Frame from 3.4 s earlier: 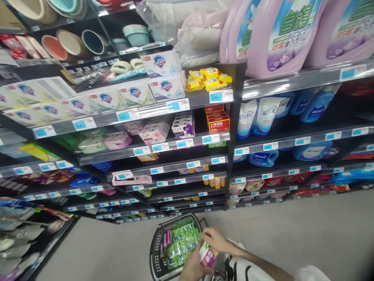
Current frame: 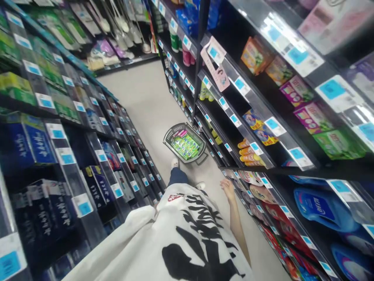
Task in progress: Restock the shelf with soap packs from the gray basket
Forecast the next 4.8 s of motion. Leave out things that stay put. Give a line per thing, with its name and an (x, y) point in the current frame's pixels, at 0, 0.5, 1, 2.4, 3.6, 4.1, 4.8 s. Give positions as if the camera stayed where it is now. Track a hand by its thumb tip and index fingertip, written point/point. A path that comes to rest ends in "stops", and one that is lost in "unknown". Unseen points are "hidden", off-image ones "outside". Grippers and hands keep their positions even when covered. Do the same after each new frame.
green soap pack: hidden hidden hidden (180, 153) (172, 163) (185, 186) (223, 218)
right hand: (222, 184)/(223, 181) (184, 167)/(192, 162) (186, 153)/(193, 147) (176, 158)/(184, 153) (177, 178)/(189, 174) (192, 196)/(194, 191) (236, 230)/(231, 223)

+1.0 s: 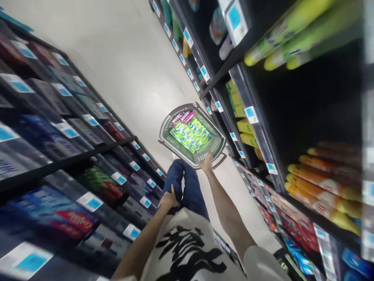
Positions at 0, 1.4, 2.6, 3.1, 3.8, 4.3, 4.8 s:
green soap pack: hidden (194, 175) outside outside outside hidden outside
right hand: (199, 162)/(210, 151) (189, 182)/(198, 169) outside outside outside outside outside

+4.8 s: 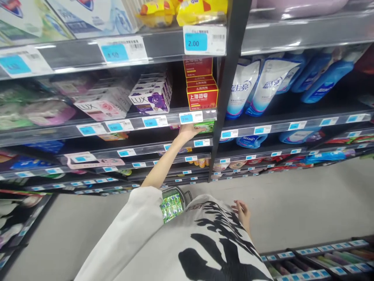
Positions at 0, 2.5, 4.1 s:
left hand: (205, 129)/(201, 123) (132, 270)/(131, 269) unknown
right hand: (237, 201)/(237, 202) (172, 259)/(172, 253) (154, 213)/(156, 211)

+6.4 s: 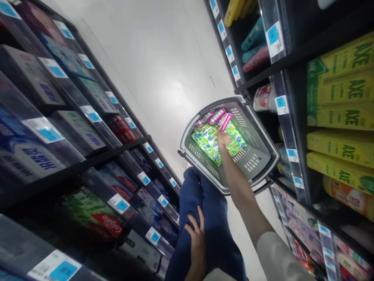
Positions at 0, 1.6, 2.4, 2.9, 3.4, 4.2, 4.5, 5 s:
pink soap pack: (225, 122) outside hidden hidden hidden hidden hidden hidden

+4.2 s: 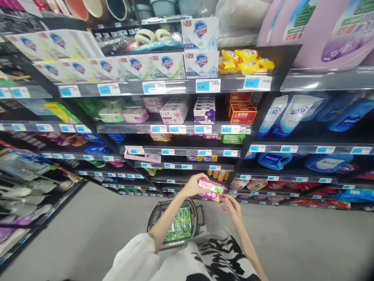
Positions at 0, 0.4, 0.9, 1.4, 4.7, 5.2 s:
pink soap pack: (211, 190) (190, 141) (193, 139) (196, 137) hidden hidden
left hand: (211, 192)/(208, 182) (192, 141)/(187, 135) unknown
right hand: (225, 200)/(222, 197) (216, 213)/(214, 215) (223, 210)/(223, 211) (219, 210)/(219, 212) unknown

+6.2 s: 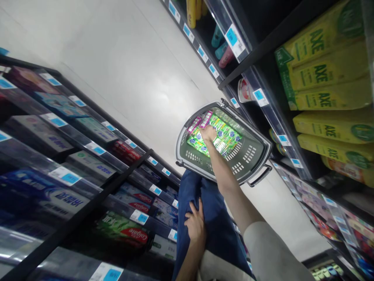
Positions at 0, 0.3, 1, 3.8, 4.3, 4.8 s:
pink soap pack: (206, 119) (208, 121) (210, 135) hidden hidden hidden
right hand: (199, 127)/(204, 130) (206, 129)/(209, 131) (210, 143)/(213, 142) unknown

